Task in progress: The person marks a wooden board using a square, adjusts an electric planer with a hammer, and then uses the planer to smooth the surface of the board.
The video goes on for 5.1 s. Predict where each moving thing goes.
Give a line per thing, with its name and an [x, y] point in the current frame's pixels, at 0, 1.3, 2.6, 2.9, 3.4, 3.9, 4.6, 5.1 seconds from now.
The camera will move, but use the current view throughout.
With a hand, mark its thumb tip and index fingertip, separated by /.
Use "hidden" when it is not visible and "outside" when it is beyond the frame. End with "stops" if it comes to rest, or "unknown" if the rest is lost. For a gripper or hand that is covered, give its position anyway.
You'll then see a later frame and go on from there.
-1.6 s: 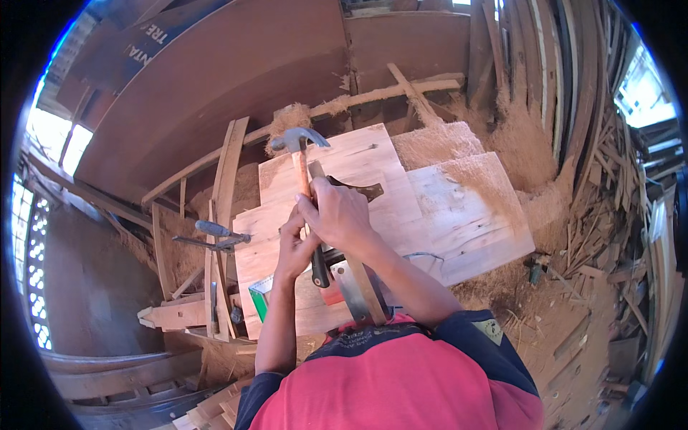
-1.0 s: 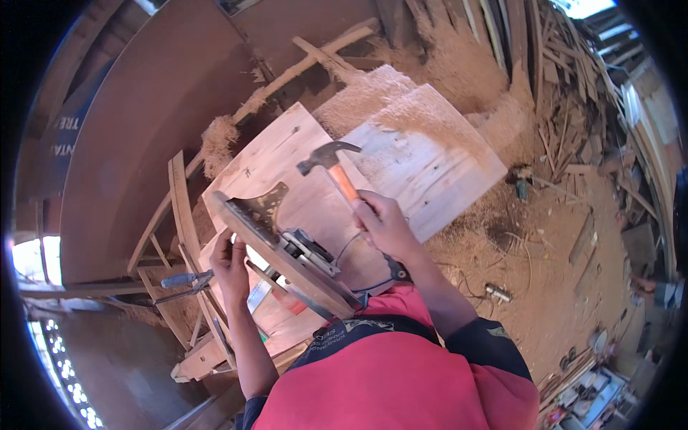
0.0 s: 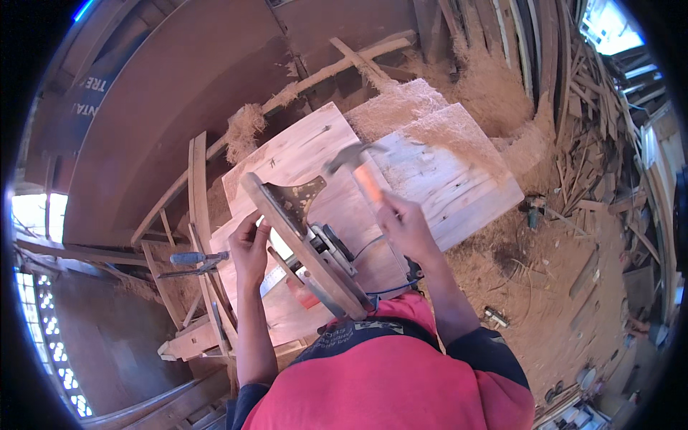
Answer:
claw hammer with orange and black handle: [381, 204] hidden hidden hidden hidden hidden [345, 222] [367, 205]
steel try square with green handle: [272, 281] [267, 284] [265, 298] [263, 299] [262, 300] [240, 288] [244, 289] [248, 289]
left hand: [267, 222]/[265, 212] [274, 284]/[259, 271] [274, 307]/[264, 281] [274, 307]/[264, 283] [275, 309]/[264, 283] [245, 286]/[234, 278] [265, 228]/[265, 221] [259, 231]/[262, 222]
right hand: [378, 206]/[373, 213] [310, 179]/[308, 177] [303, 183]/[300, 182] [301, 184]/[299, 182] [300, 184]/[299, 183] [299, 186]/[297, 184] [337, 200]/[345, 177] [358, 196]/[357, 204]

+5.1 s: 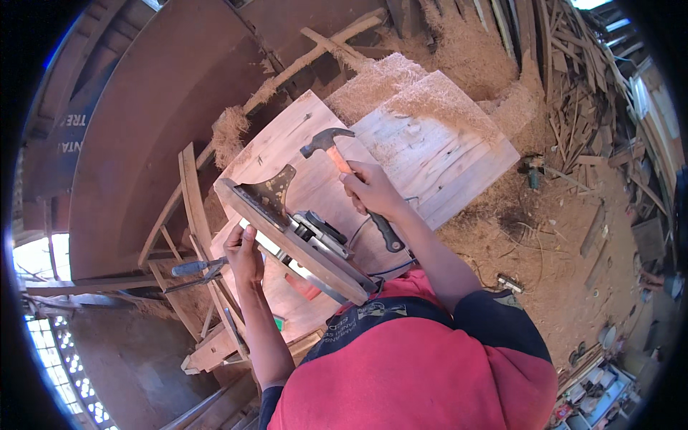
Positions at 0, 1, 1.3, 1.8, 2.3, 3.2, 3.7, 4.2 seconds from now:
claw hammer with orange and black handle: [356, 185] [362, 192] [345, 145] [373, 144] [351, 166] [329, 195] stops
orange electric planer with wooden fence: [299, 245] [305, 242] [308, 232] [310, 231] [299, 237] [310, 239] [310, 245] [299, 248]
left hand: [251, 228]/[253, 218] [267, 227]/[251, 210] [280, 221]/[268, 209] [280, 215]/[265, 213] [273, 224]/[263, 222] [251, 240]/[254, 228] [266, 246]/[247, 237] [249, 256]/[237, 244]
right hand: [344, 176]/[344, 186] [350, 184]/[351, 190] [332, 147]/[326, 136] [346, 146]/[348, 146] [337, 175]/[337, 167] [336, 211]/[331, 216] [344, 218]/[342, 236] [347, 244]/[342, 248]

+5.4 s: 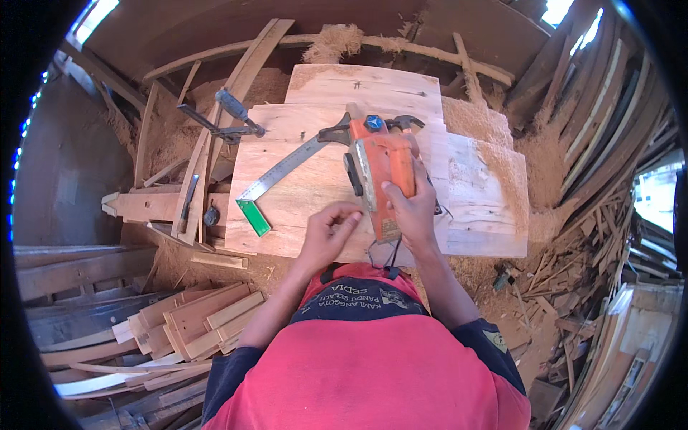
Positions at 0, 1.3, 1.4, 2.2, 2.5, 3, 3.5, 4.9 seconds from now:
orange electric planer with wooden fence: [382, 172] [378, 152] [378, 152] [370, 154] stops
thin grey string: [372, 247] [366, 245] [366, 245] hidden hidden hidden hidden [369, 219]
left hand: [356, 218]/[358, 214] [361, 263]/[370, 253] [360, 262]/[371, 252] [354, 119]/[344, 111] [346, 117]/[339, 106] [384, 199]/[367, 158] [393, 188]/[388, 167] [363, 220]/[367, 221]
right hand: [385, 185]/[401, 155] [386, 141]/[393, 115] [385, 140]/[391, 114] [372, 164]/[377, 136] [385, 151]/[370, 132] [389, 162]/[391, 146] [421, 185]/[419, 179] [407, 226]/[400, 211]

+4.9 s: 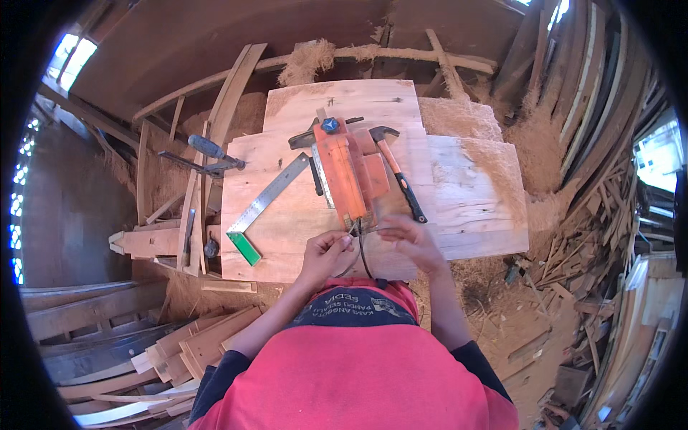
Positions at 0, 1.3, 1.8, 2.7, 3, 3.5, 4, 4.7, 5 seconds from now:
thin grey string: [356, 236] [319, 264] [314, 241] [304, 189] [311, 171] [308, 163] [323, 174] [345, 192] [355, 200]
left hand: [347, 239]/[352, 240] [318, 219]/[315, 235] [336, 167]/[333, 159] [350, 215]/[352, 213] [333, 188]/[340, 191] [333, 190]/[336, 182] [337, 192]/[336, 179] [339, 197]/[340, 167] [338, 197]/[337, 177]
right hand: [391, 240]/[382, 226] [339, 176]/[355, 142] [361, 167]/[351, 158] [336, 210]/[322, 185] [351, 166]/[352, 160] [355, 172]/[349, 175] [362, 190]/[352, 192] [372, 204]/[374, 198] [380, 199]/[383, 196]

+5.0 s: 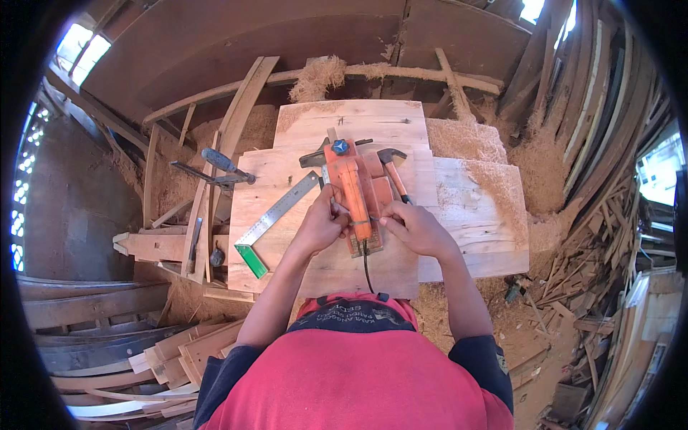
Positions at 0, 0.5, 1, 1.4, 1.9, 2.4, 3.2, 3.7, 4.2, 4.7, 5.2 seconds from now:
left hand: [344, 218]/[344, 199] [343, 218]/[349, 221] [346, 229]/[350, 229] [354, 225]/[355, 222] [354, 227]/[354, 223] [352, 230]/[350, 224] [355, 233]/[349, 227] [351, 223]/[343, 223] [347, 225]/[345, 221] [347, 232]/[346, 224] [351, 226]/[349, 223]
right hand: [385, 221]/[388, 219] [386, 213]/[385, 211] [389, 219]/[380, 214] [379, 231]/[371, 223] [362, 229]/[362, 215] [366, 225]/[368, 217] [362, 227]/[364, 221] [359, 225]/[358, 214] [360, 227]/[363, 222] [359, 224]/[358, 218] [353, 213]/[361, 181]

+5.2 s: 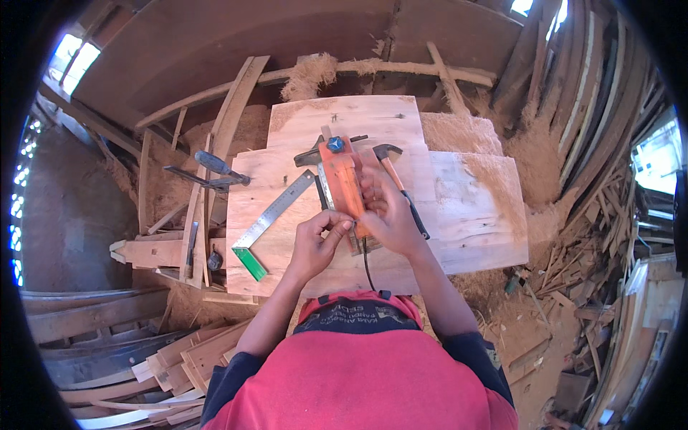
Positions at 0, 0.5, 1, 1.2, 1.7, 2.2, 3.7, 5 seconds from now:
thin grey string: [355, 225] [336, 219] [353, 228] [340, 225] hidden hidden hidden hidden
left hand: [349, 225]/[348, 222] [328, 218]/[333, 219] [337, 222]/[341, 223] [323, 214]/[329, 216] [347, 223]/[346, 221] [344, 221]/[344, 218] [354, 211]/[355, 215] [348, 198]/[345, 185]
right hand: [351, 212]/[358, 179] [337, 204]/[352, 165] [345, 195]/[353, 166] [344, 199]/[353, 171] [356, 194]/[361, 168] [353, 197]/[355, 168] [369, 218]/[363, 195] [378, 220]/[374, 212]

